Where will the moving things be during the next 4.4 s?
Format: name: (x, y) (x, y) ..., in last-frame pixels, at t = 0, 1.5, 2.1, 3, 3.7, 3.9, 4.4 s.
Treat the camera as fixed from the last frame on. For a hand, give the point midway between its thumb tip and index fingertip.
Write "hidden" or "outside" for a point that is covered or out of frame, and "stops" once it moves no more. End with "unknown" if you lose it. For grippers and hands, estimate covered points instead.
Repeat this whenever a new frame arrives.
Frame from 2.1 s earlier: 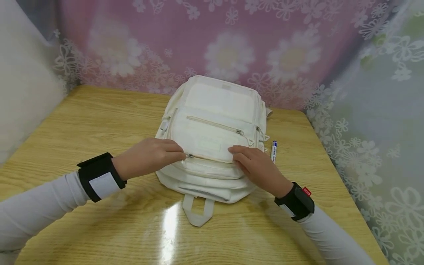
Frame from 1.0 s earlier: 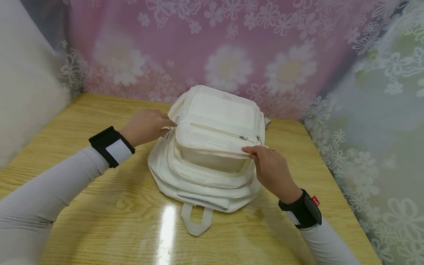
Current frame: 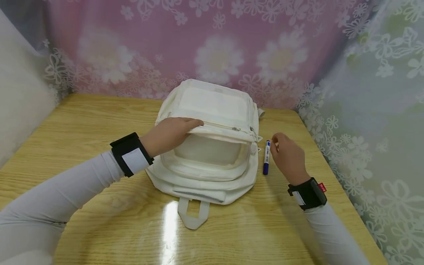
white marker with blue cap: (266, 158) (222, 143) hidden hidden hidden hidden hidden
left hand: (201, 129) (198, 113) (202, 114) (201, 126) (170, 130) (164, 125) (174, 118)
right hand: (272, 142) (233, 163) (216, 125) (227, 135) (250, 153) (242, 149) (242, 149)

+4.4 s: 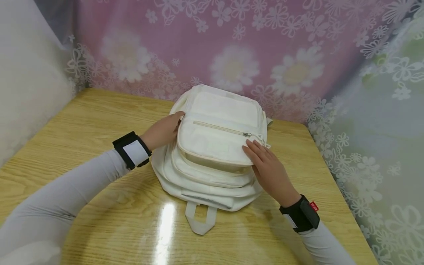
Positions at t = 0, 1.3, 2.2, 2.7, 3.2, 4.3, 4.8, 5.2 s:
left hand: (187, 121) (174, 163) (182, 139) (190, 145) (189, 145) (211, 161) stops
right hand: (251, 157) (203, 160) (187, 168) (210, 182) (251, 184) (258, 187) (275, 164) (274, 143)

